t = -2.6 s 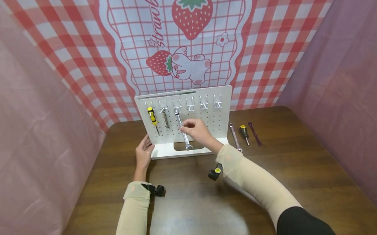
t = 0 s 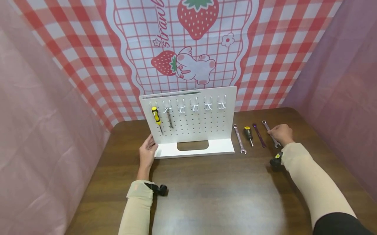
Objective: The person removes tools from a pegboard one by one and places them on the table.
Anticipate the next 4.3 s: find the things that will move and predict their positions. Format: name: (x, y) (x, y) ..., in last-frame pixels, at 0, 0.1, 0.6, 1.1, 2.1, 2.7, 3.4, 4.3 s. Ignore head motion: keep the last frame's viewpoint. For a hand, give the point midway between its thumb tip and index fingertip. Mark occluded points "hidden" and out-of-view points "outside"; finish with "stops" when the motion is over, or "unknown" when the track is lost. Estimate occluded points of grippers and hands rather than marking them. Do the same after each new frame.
right hand: (272, 132) (272, 132) (273, 132) (273, 129) (242, 121) (223, 123) (195, 123) (173, 121)

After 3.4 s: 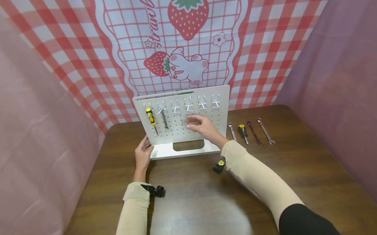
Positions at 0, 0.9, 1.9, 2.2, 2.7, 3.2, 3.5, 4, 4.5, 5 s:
small silver combination wrench: (164, 119) (164, 119) (161, 127) (162, 128) (161, 130) (162, 130) (173, 134) (199, 141) (236, 130) (267, 127)
right hand: (190, 122) (168, 122) (163, 128) (162, 129) (161, 129) (163, 131) (174, 136) (201, 141) (237, 131) (268, 126)

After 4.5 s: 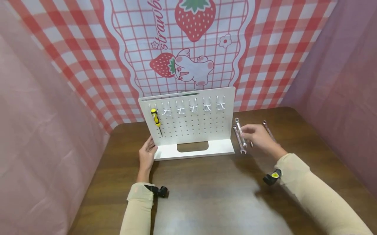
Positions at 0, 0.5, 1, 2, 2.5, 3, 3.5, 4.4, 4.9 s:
small silver combination wrench: (241, 133) (273, 129) (278, 131) (280, 132) stops
right hand: (242, 134) (273, 128) (280, 131) (282, 132) (283, 130) (276, 119) (245, 119) (200, 125) (179, 128)

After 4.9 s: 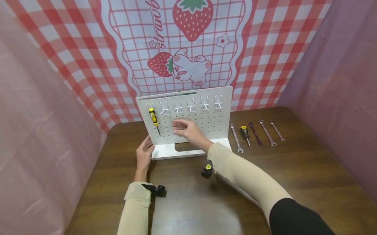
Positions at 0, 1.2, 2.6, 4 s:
long yellow and black screwdriver: (154, 120) (154, 123) (155, 128) (188, 125)
right hand: (177, 127) (157, 125) (157, 131) (190, 127)

